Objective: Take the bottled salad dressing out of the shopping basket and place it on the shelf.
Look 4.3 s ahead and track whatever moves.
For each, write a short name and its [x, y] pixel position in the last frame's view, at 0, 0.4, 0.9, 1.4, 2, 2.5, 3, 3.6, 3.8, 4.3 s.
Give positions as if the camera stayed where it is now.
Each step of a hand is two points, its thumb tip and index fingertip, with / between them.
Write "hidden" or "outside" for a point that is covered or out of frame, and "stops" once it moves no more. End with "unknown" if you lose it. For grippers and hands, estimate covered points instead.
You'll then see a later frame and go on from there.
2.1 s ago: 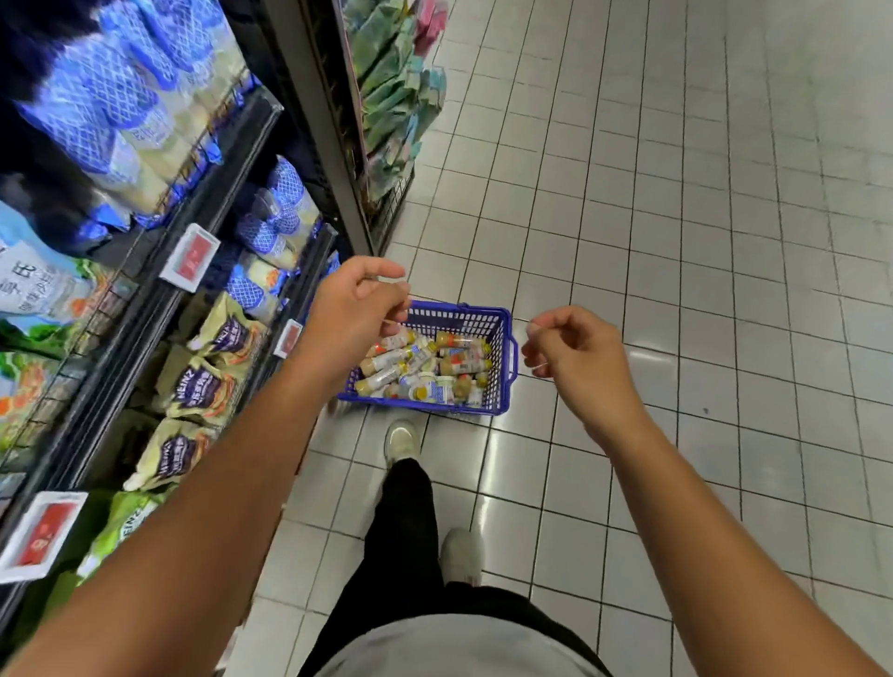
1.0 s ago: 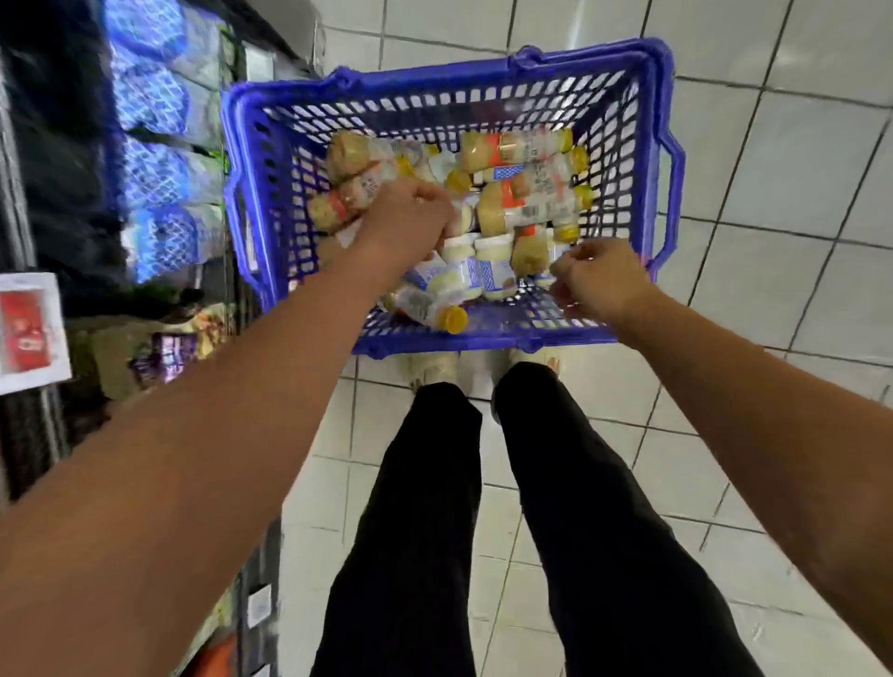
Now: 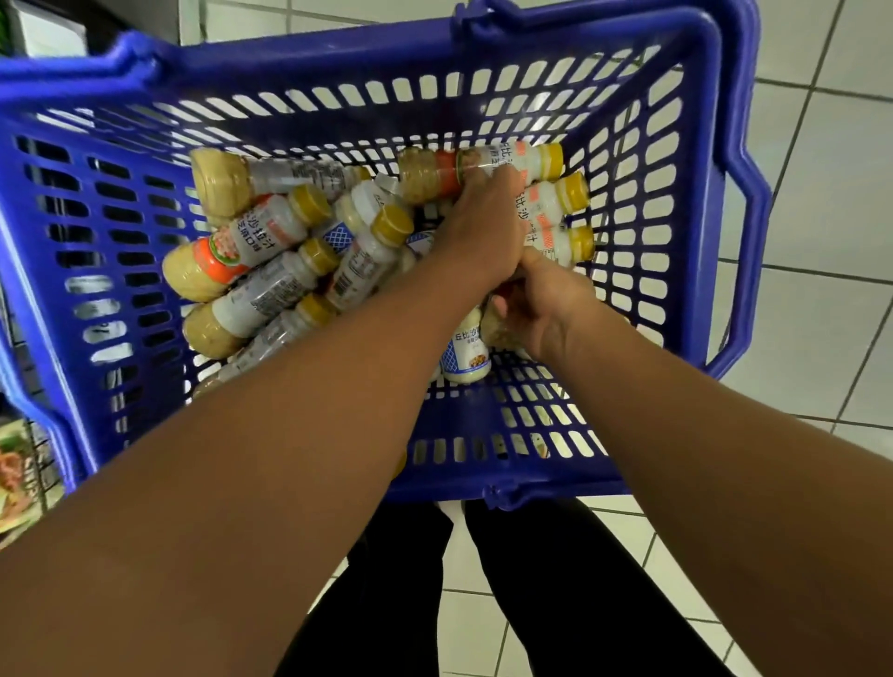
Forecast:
yellow-capped sesame dressing bottle: [547, 247] [544, 244] [523, 281] [544, 304] [696, 403] hidden hidden hidden hidden hidden
yellow-capped sesame dressing bottle: [544, 202] [539, 205] [518, 209] [504, 238] [444, 394] hidden hidden hidden hidden hidden
left hand: [522, 217]/[515, 188] [510, 212]/[510, 182] [505, 236]/[506, 224] [505, 276]/[486, 244] [402, 363]/[497, 427] unknown
right hand: [501, 249]/[502, 266] [504, 253]/[526, 247] [525, 247]/[493, 252] [528, 278]/[512, 273] [863, 348]/[620, 337] unknown

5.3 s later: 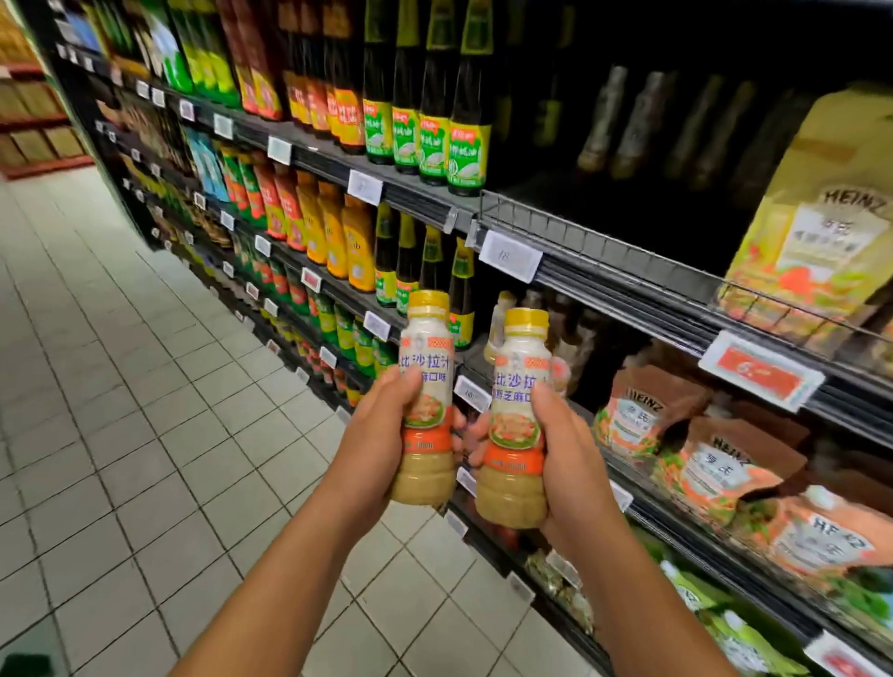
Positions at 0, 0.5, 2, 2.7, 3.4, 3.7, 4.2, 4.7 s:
yellow-capped sesame dressing bottle: [516, 417] [534, 297] [581, 160] [598, 170] [631, 150] [633, 145] [635, 145] [615, 122]
yellow-capped sesame dressing bottle: [424, 398] [457, 275] [545, 146] [554, 150] [591, 136] [597, 133] [598, 131] [584, 113]
left hand: [418, 368]/[438, 391] [460, 244]/[469, 279] [557, 170]/[571, 147] [547, 210]/[562, 174] [587, 185]/[592, 155] [594, 170]/[601, 139] [597, 171]/[589, 146] [604, 167]/[609, 156]
right hand: [525, 377]/[490, 398] [544, 262]/[515, 287] [563, 165]/[582, 144] [560, 214]/[603, 199] [605, 195]/[621, 186] [611, 195]/[619, 179] [603, 193]/[617, 177] [599, 166]/[604, 170]

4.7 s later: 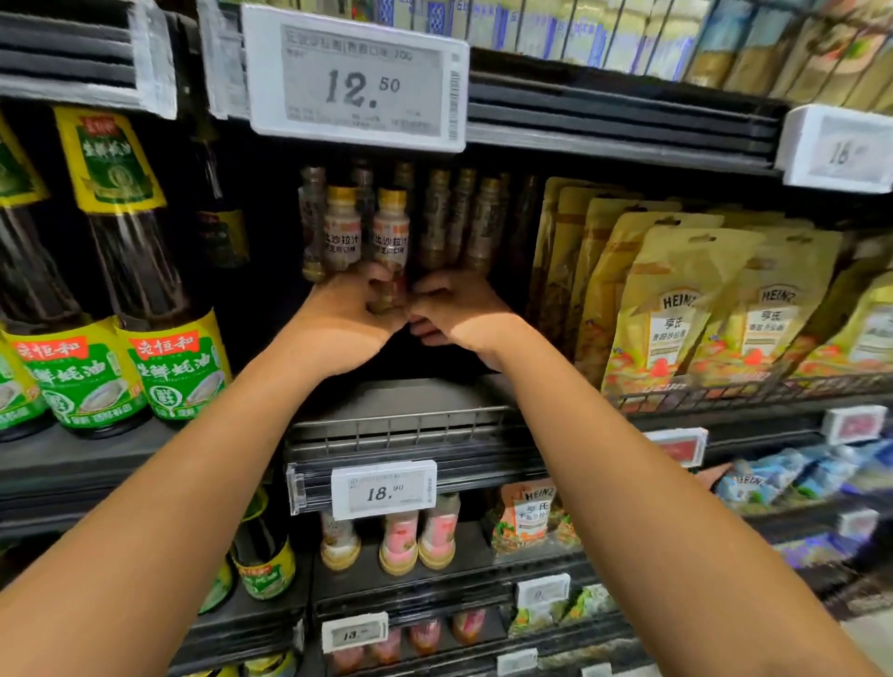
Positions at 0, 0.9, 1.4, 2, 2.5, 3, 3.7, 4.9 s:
left hand: [407, 302]/[396, 284] outside outside outside outside outside outside outside
right hand: [393, 299]/[401, 302] outside outside outside outside outside outside outside

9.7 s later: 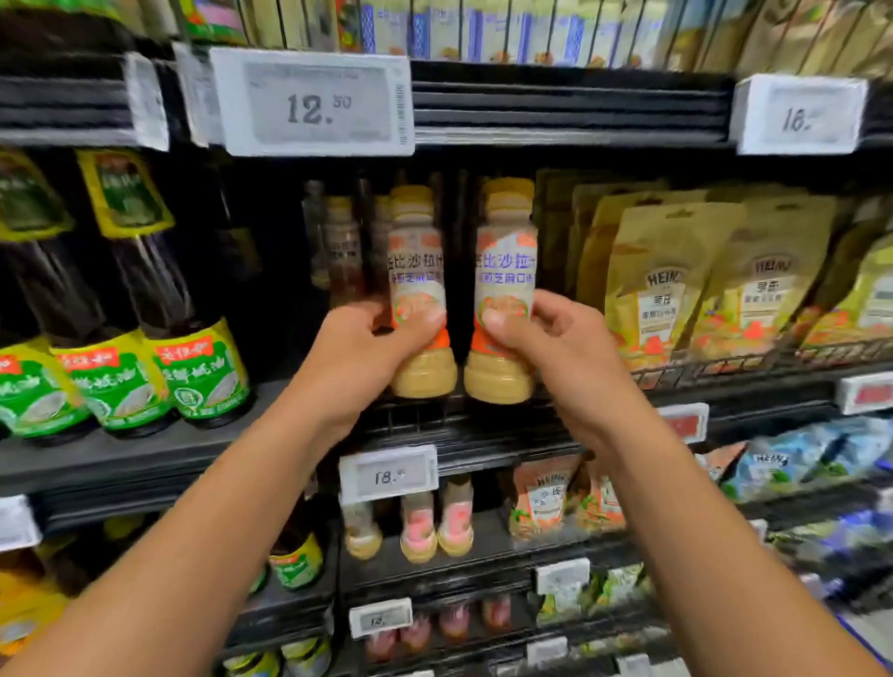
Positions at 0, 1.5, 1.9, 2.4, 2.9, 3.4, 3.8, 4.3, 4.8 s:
yellow-capped sesame dressing bottle: [419, 292] [447, 295] [443, 272] [440, 260] [439, 256] [437, 257] [437, 257] hidden hidden
yellow-capped sesame dressing bottle: [502, 290] [499, 299] [488, 275] [483, 260] [480, 257] [479, 256] [479, 256] hidden hidden
left hand: [437, 310]/[437, 313] [460, 358]/[426, 340] [459, 322]/[425, 286] [443, 307]/[423, 277] [456, 296]/[444, 292] [516, 295]/[513, 297] [653, 421]/[653, 412] outside outside
right hand: [486, 319]/[478, 313] [482, 360]/[514, 333] [479, 327]/[499, 307] [475, 310]/[489, 289] [470, 297]/[482, 288] [530, 312]/[534, 312] [693, 452]/[691, 455] outside outside

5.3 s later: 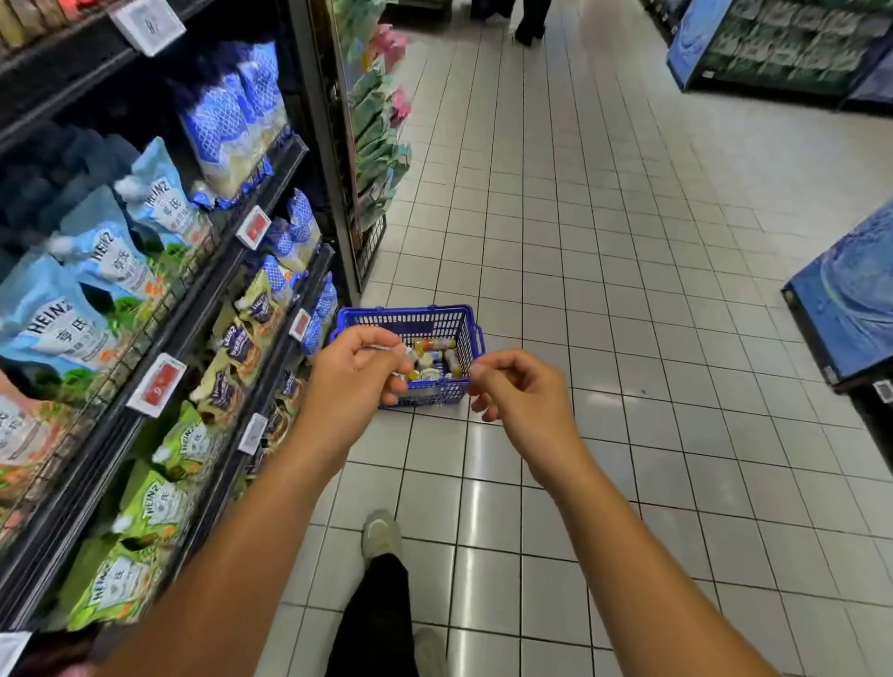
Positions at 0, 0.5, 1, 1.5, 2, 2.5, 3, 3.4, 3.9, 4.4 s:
yellow-capped sesame dressing bottle: hidden [397, 374] [397, 374] [397, 374] [397, 374] [399, 388] [384, 361] [386, 346] [399, 301] [397, 220]
yellow-capped sesame dressing bottle: hidden hidden [406, 354] [406, 354] [406, 354] [402, 358] [406, 357] [417, 335] [430, 308] [432, 226]
left hand: [395, 350]/[397, 345] [374, 270]/[378, 263] [372, 249]/[375, 248] [383, 284]/[387, 285] [380, 349]/[385, 350] [389, 392]/[399, 384] [389, 370]/[386, 361] [390, 348]/[387, 350] [402, 304]/[403, 308] [398, 227]/[403, 230]
right hand: [475, 368]/[473, 370] [451, 277]/[447, 278] [471, 265]/[467, 267] [466, 278]/[464, 281] [432, 333]/[432, 333] [403, 358]/[404, 361] [401, 355]/[410, 359] [419, 328]/[423, 330] [435, 292]/[421, 303] [428, 213]/[421, 228]

